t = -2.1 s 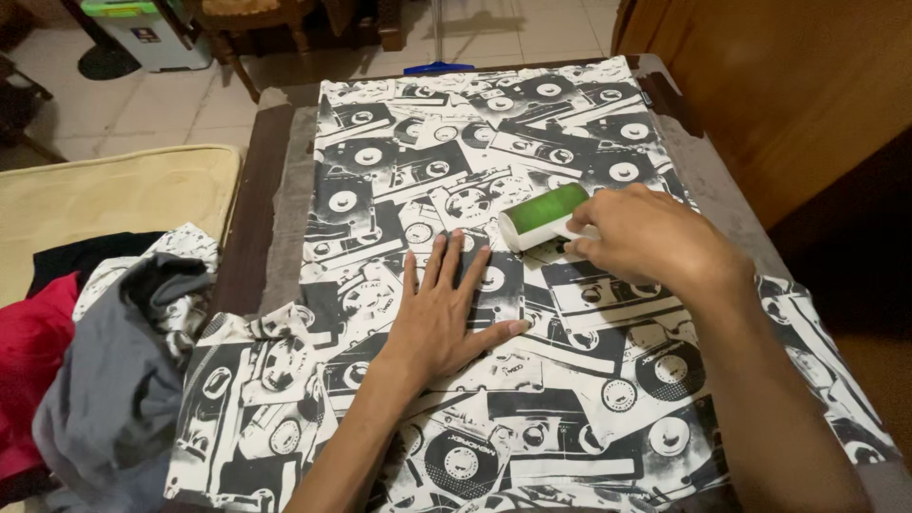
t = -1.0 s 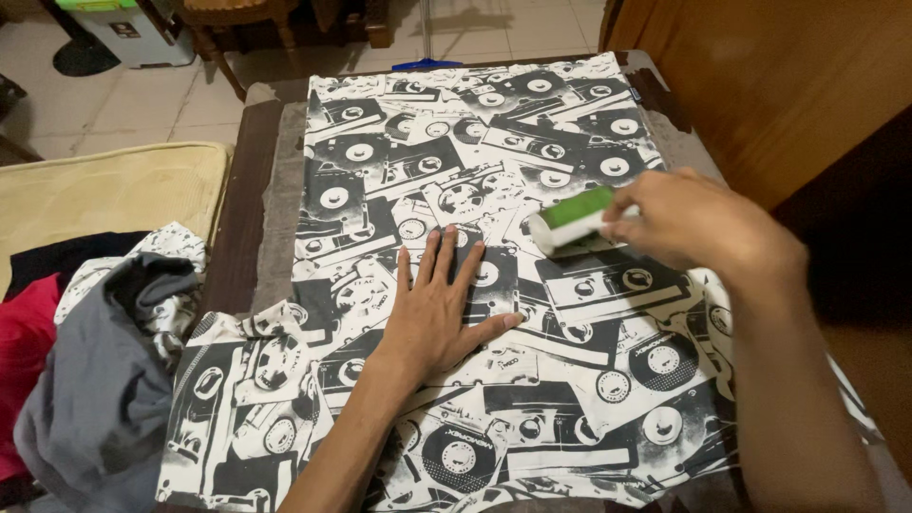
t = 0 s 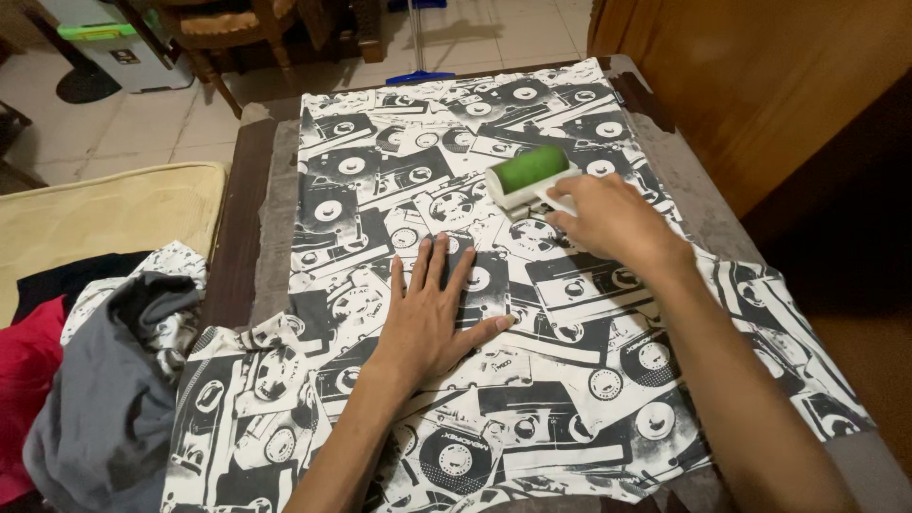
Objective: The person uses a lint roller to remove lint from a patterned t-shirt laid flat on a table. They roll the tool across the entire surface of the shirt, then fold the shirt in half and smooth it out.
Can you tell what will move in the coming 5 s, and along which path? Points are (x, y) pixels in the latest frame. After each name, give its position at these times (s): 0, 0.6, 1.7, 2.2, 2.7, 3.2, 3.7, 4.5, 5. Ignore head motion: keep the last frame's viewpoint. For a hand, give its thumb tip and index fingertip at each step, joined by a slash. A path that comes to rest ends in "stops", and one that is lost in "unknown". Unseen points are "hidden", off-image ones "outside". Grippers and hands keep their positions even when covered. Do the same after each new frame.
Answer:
green and white lint roller: (533, 182) (603, 246) (564, 176) (605, 236) (612, 199) (612, 200) (614, 198) (641, 183) (640, 173)
left hand: (509, 324)/(463, 249) (506, 324)/(462, 247) (517, 323)/(485, 252) (529, 343)/(498, 272) stops
right hand: (551, 221)/(557, 196) (645, 256)/(648, 244) (570, 228)/(578, 195) (635, 269)/(642, 248) (629, 233)/(631, 224) (625, 242)/(634, 215) (631, 239)/(637, 208) (647, 229)/(660, 201) (641, 218)/(658, 190)

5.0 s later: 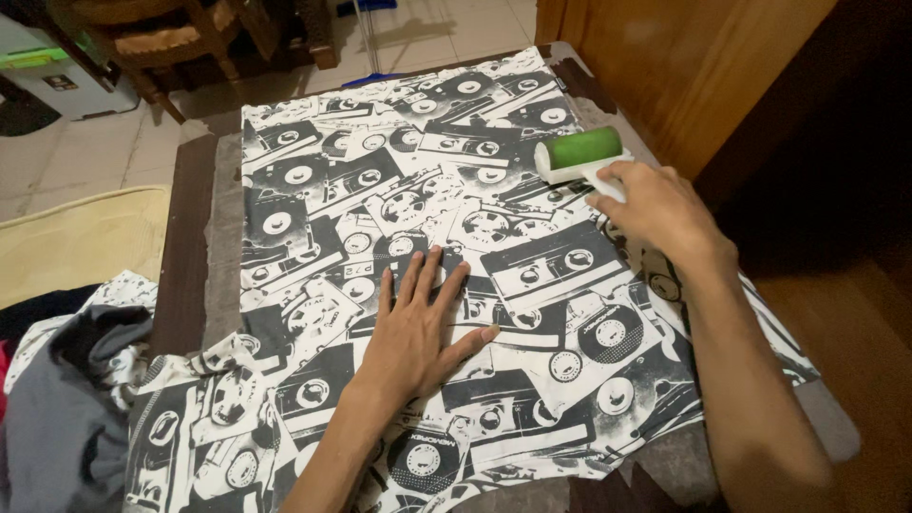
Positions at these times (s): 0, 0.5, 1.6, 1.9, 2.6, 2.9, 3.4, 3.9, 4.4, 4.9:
green and white lint roller: (584, 160) (620, 209) (606, 156) (607, 164) (603, 149) (585, 164) (580, 157) (578, 153) (546, 136) (498, 173)
left hand: (492, 331)/(458, 265) (492, 330)/(459, 264) (532, 243)/(491, 197) (532, 229)/(491, 190) (531, 232)/(491, 190) (531, 231)/(491, 192) (531, 230)/(491, 190) (529, 231)/(490, 191) (526, 208)/(509, 193) (504, 208)/(508, 219)
right hand: (590, 203)/(604, 174) (657, 219)/(654, 210) (613, 201)/(626, 175) (626, 202)/(633, 178) (622, 165)/(628, 152) (605, 189)/(609, 179) (594, 189)/(605, 176) (592, 189)/(601, 174) (558, 175)/(568, 160) (526, 192)/(513, 202)

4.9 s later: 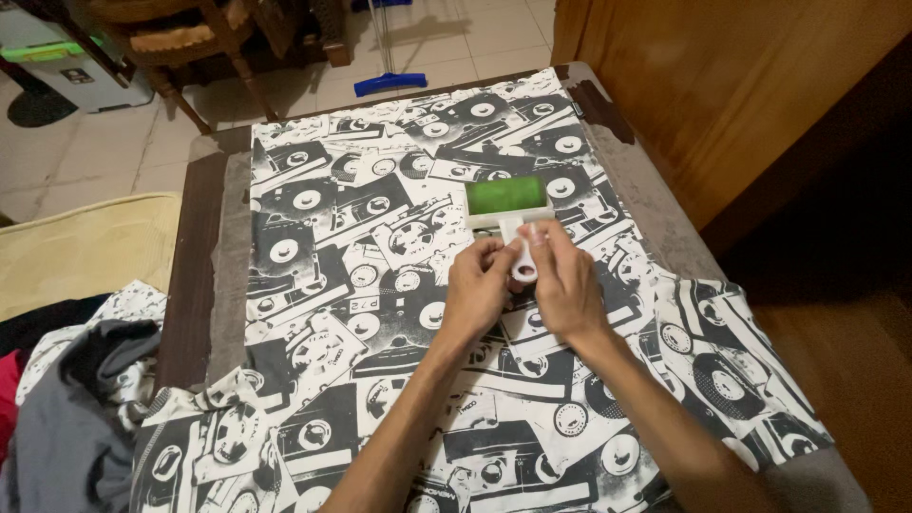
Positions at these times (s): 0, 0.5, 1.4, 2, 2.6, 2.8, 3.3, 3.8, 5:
green and white lint roller: (509, 209) (499, 211) (467, 236) (478, 206) (482, 178) (486, 207) (486, 270) (508, 236) (521, 186)
left hand: (514, 247)/(518, 256) (501, 255)/(474, 233) (467, 282)/(449, 250) (484, 249)/(466, 221) (493, 218)/(473, 194) (504, 251)/(479, 223) (482, 320)/(467, 288) (509, 288)/(496, 261) (519, 232)/(512, 208)
right hand: (538, 232)/(524, 238) (543, 249)/(563, 230) (540, 250)/(561, 234) (541, 249)/(563, 234) (545, 247)/(564, 233) (547, 246)/(566, 234) (561, 234)/(569, 228) (621, 208)/(624, 205) (627, 250)/(632, 241)

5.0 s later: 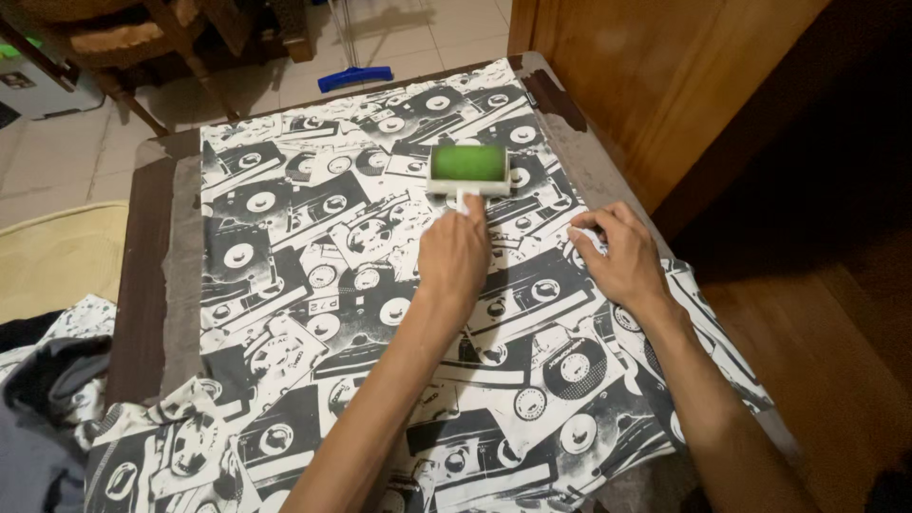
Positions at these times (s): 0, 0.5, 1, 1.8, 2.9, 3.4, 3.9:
green and white lint roller: (467, 174) (469, 145) (461, 193) (503, 173) (516, 150) (519, 218) (543, 181)
left hand: (468, 220)/(461, 197) (472, 190)/(464, 164) (463, 242)/(450, 214) (500, 219)/(491, 194) (518, 200)/(505, 171) (507, 268)/(497, 236) (536, 229)/(528, 201)
right hand: (572, 233)/(578, 224) (572, 238)/(577, 226) (570, 235)/(575, 228) (568, 234)/(572, 225) (569, 230)/(573, 223) (576, 232)/(578, 222) (617, 211)/(615, 192)

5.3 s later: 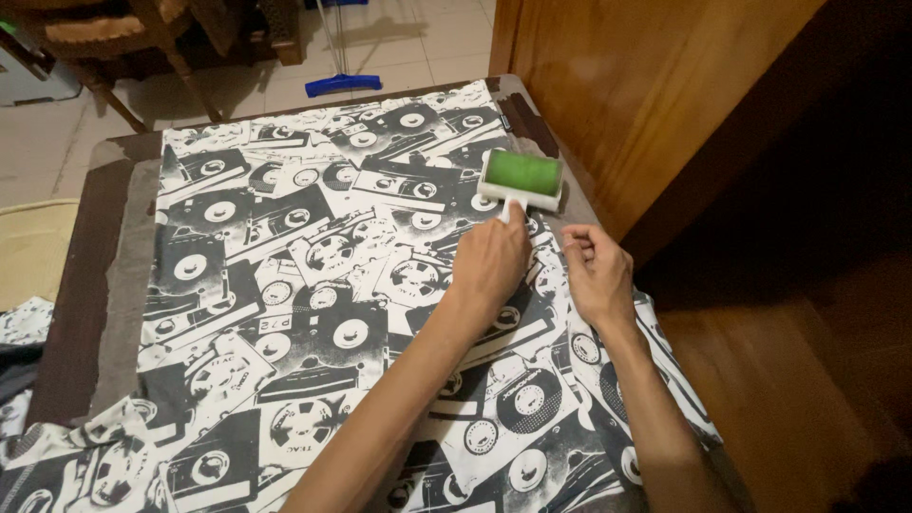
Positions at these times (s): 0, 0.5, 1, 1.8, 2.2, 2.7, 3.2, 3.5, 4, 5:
green and white lint roller: (520, 184) (542, 200) (534, 219) (518, 220) (503, 162) (496, 148) (494, 131) (495, 137) (496, 126) (498, 112)
left hand: (517, 231)/(508, 205) (531, 251)/(510, 204) (520, 321)/(490, 239) (425, 248)/(391, 216) stops
right hand: (569, 239)/(569, 233) (542, 238)/(539, 211) (524, 258)/(522, 239) (526, 277)/(534, 240) (509, 195)/(518, 181) (490, 182)/(505, 180) (495, 165)/(502, 150) (507, 169)/(513, 147) (501, 163)/(511, 139) (506, 133)/(513, 118)

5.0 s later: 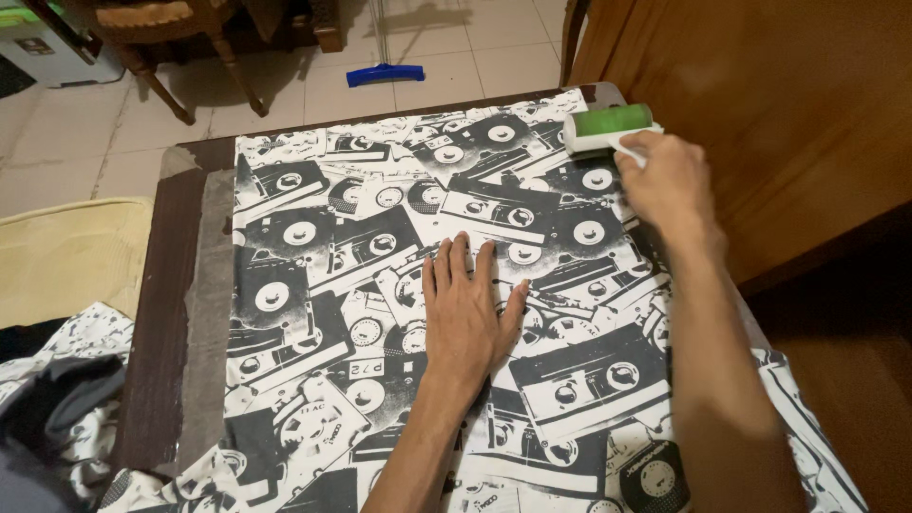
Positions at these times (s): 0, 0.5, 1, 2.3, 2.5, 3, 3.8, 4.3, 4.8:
green and white lint roller: (611, 131) (578, 166) (586, 147) (577, 118) (576, 112) (578, 101) (555, 177) (524, 123) (518, 109)
right hand: (620, 157)/(626, 138) (598, 181)/(603, 171) (601, 164)/(608, 155) (587, 141)/(594, 130) (585, 136)/(591, 124) (580, 132)/(591, 115) (581, 176)/(581, 167) (535, 149)/(543, 139) (526, 134)/(533, 123)

